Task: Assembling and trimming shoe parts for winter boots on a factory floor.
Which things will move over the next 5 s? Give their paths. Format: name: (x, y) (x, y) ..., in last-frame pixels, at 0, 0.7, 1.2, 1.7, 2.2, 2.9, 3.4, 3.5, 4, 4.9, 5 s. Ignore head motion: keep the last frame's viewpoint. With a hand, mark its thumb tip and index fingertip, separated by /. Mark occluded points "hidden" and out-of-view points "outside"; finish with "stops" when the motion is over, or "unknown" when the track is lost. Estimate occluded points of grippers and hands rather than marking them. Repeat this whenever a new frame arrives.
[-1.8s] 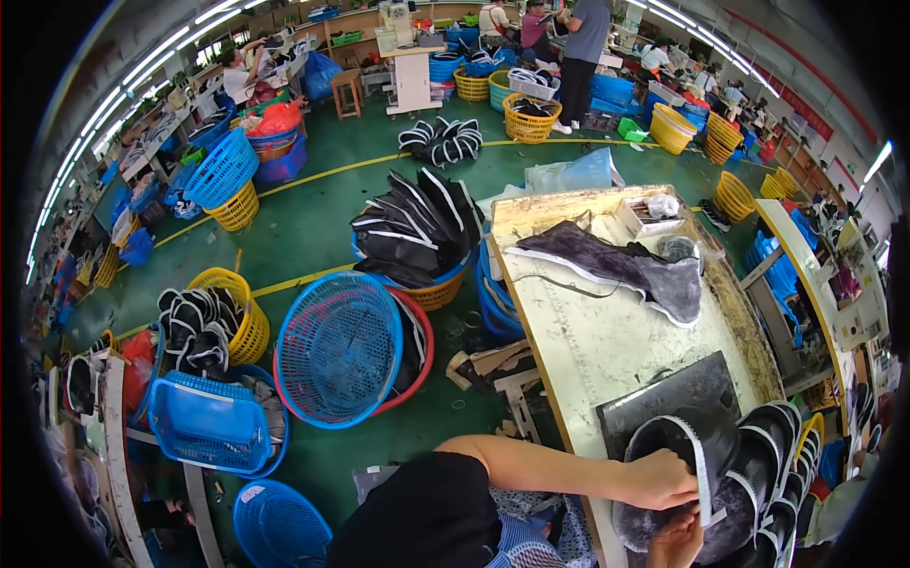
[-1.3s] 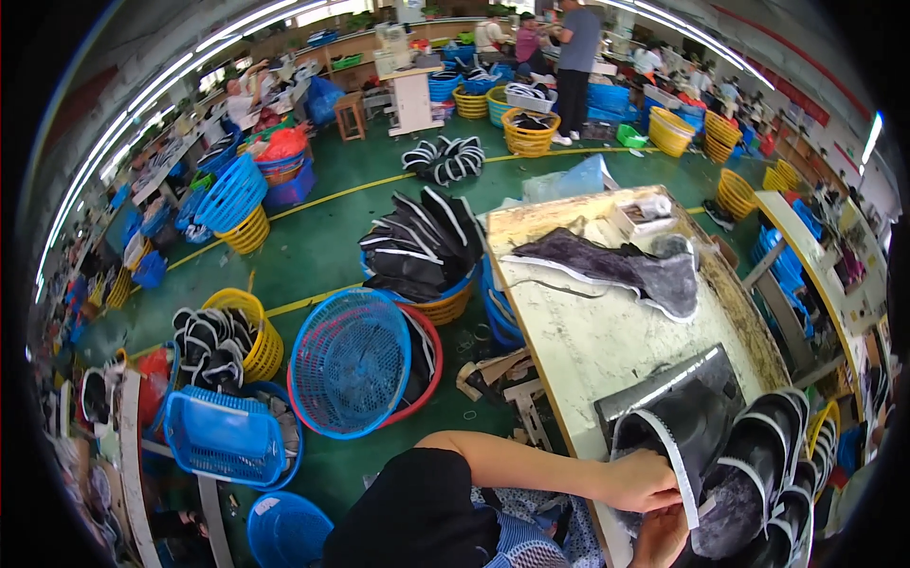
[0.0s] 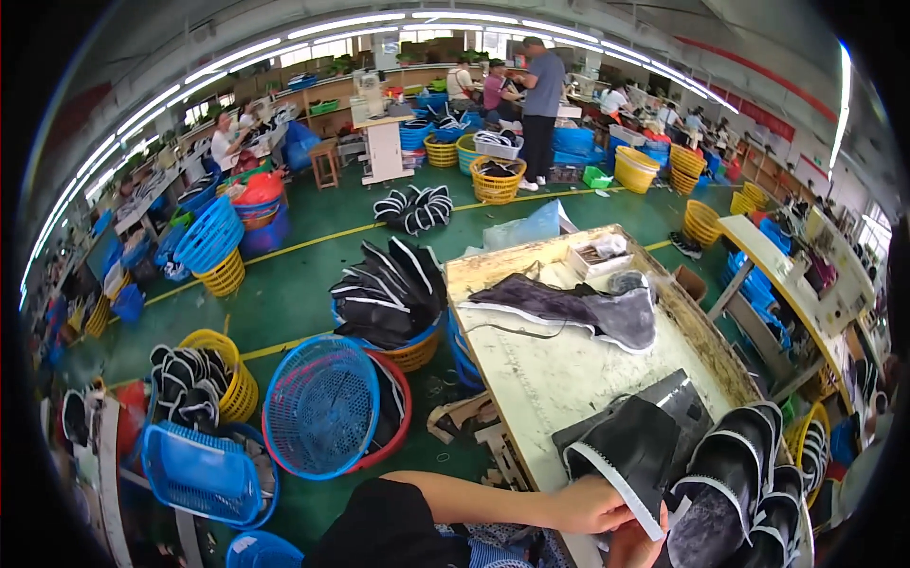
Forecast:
black fur-lined boot upper with white trim: (628, 454) (635, 471) (627, 497) (639, 493) (658, 491) (642, 521) (626, 518) (623, 518) (630, 514) (597, 519) (593, 523)
left hand: (628, 513)/(637, 507) (601, 492)/(607, 493) (582, 489)/(593, 482) (601, 497)/(601, 501) (635, 513)/(634, 521) (611, 510)/(608, 514) (604, 511)/(604, 507) (601, 512)/(601, 511) (601, 508)/(599, 511) (577, 544)/(582, 544) (562, 552)/(572, 552)
right hand: (659, 507)/(649, 494) (625, 498)/(629, 491) (610, 514)/(619, 504) (618, 519)/(634, 507) (659, 524)/(664, 522) (651, 518)/(659, 519) (632, 517)/(631, 521) (629, 517)/(628, 523) (633, 516)/(632, 522) (648, 515)/(650, 517) (653, 515)/(655, 517)

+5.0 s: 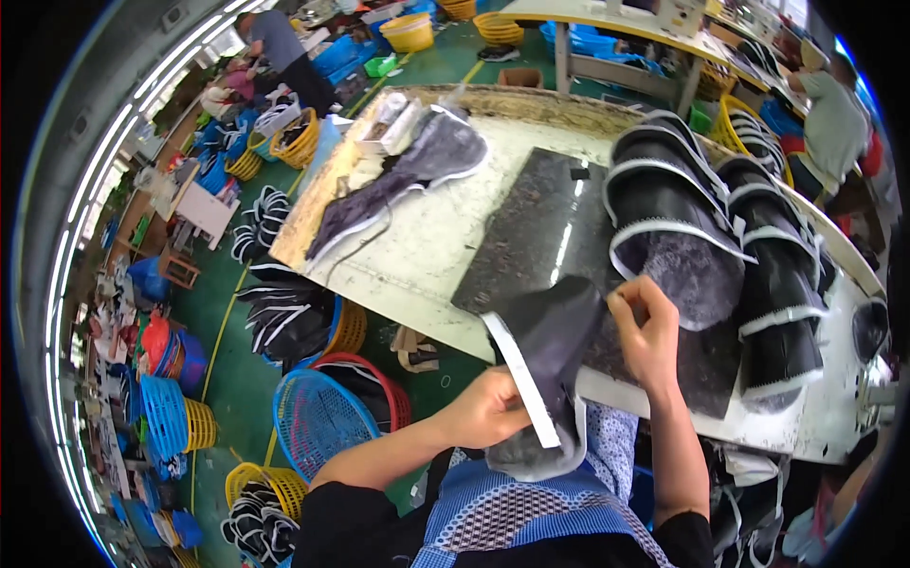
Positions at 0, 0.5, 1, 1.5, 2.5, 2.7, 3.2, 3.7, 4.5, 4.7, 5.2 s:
black fur-lined boot upper with white trim: (543, 362) (523, 356) (513, 346) (583, 347) (653, 284) stops
small black zipper slider: hidden hidden hidden hidden hidden hidden hidden (324, 86) (67, 253) (69, 238) (80, 211)
left hand: (545, 406)/(555, 400) (521, 411)/(518, 341) (516, 415)/(517, 392) (605, 451)/(610, 425) (565, 225)/(566, 221) (497, 128)/(500, 122) (496, 131)/(495, 130) (317, 89)/(316, 86) (70, 266)/(69, 256) (66, 259)/(67, 245) (73, 236)/(76, 220)
right hand: (616, 306)/(619, 306) (556, 338)/(583, 280) (569, 314)/(577, 298) (632, 373)/(648, 324) (726, 367)/(738, 354) (712, 375)/(712, 375) (712, 367)/(714, 367) (710, 362)/(713, 358) (702, 344)/(707, 341) stops

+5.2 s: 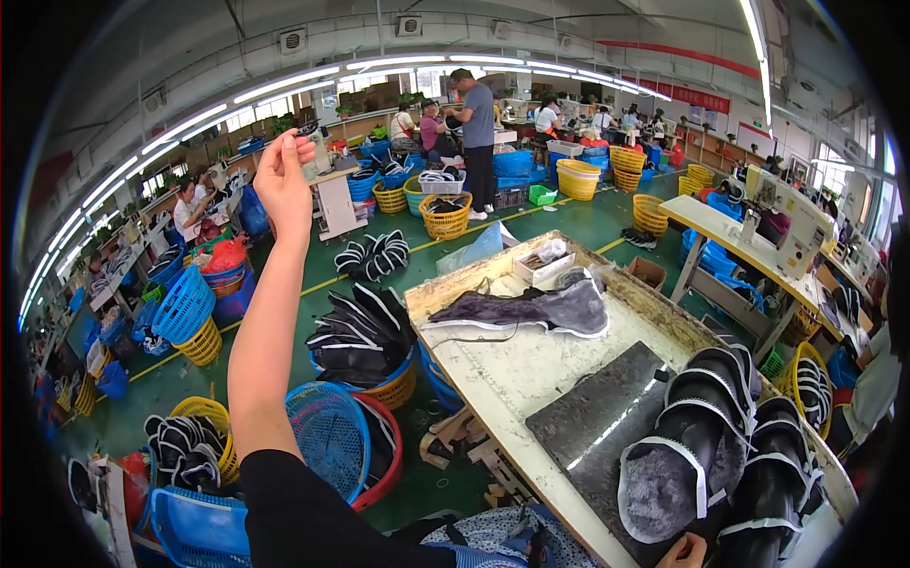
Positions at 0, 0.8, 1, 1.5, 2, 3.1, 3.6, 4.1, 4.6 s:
black fur-lined boot upper with white trim: (526, 308) (526, 308) (526, 308) (526, 308) (526, 308) (599, 408) (600, 419) stops
small black zipper slider: (306, 131) (280, 163) (351, 204) (528, 311) (615, 343) hidden (613, 341) stops
small black zipper slider: hidden hidden hidden hidden hidden (638, 532) (623, 524) (599, 532) (628, 561)
left hand: (287, 139)/(294, 131) (272, 179)/(277, 171) (325, 209)/(332, 206) (518, 307)/(524, 307) (596, 354)/(604, 344) (577, 525)/(583, 521) (606, 533)/(626, 514) (588, 532)/(600, 528) (564, 533)/(586, 517)
right hand: (685, 536)/(690, 533) (684, 537)/(690, 529) (684, 547)/(692, 539) (699, 549)/(701, 545) outside (641, 537)/(644, 530) (627, 536)/(646, 520) (596, 541)/(607, 528) (629, 560)/(625, 560)

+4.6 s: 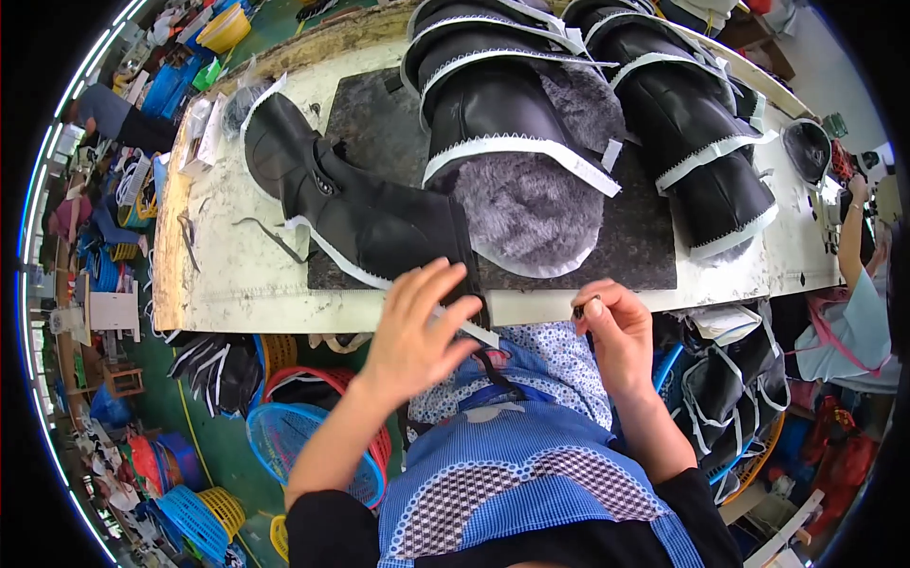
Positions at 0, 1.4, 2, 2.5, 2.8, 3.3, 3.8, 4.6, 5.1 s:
black fur-lined boot upper with white trim: (358, 206) (351, 175) (361, 173) (352, 196) (291, 204) (91, 290) (397, 231) (394, 195) (397, 200)
small black zipper slider: (579, 311) (499, 273) hidden hidden hidden hidden hidden hidden hidden
left hand: (476, 342)/(471, 313) (442, 276)/(451, 261) (475, 268)/(481, 251) (474, 298)/(478, 278) (283, 296)/(285, 230) unknown
right hand: (579, 309)/(574, 312) (512, 282)/(508, 267) (504, 264)/(506, 250) (486, 279)/(483, 263) (454, 277)/(441, 242) (323, 368)/(295, 303) (442, 241)/(470, 233) (494, 211)/(468, 185) (468, 232)/(454, 197)

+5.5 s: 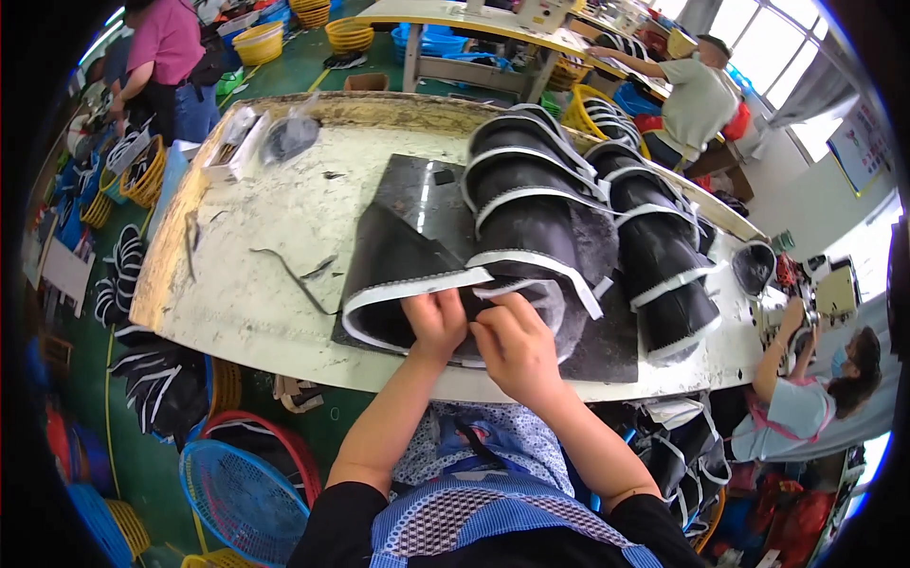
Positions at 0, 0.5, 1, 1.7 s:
black fur-lined boot upper with white trim: (427, 281) (435, 270) (421, 283) (456, 297)
left hand: (454, 278)/(464, 277) (487, 282)/(486, 281) (442, 302)/(444, 301) (422, 347)/(431, 340)
right hand: (484, 326)/(486, 316) (501, 315)/(495, 328) (499, 313)/(484, 315) (450, 301)/(441, 328)

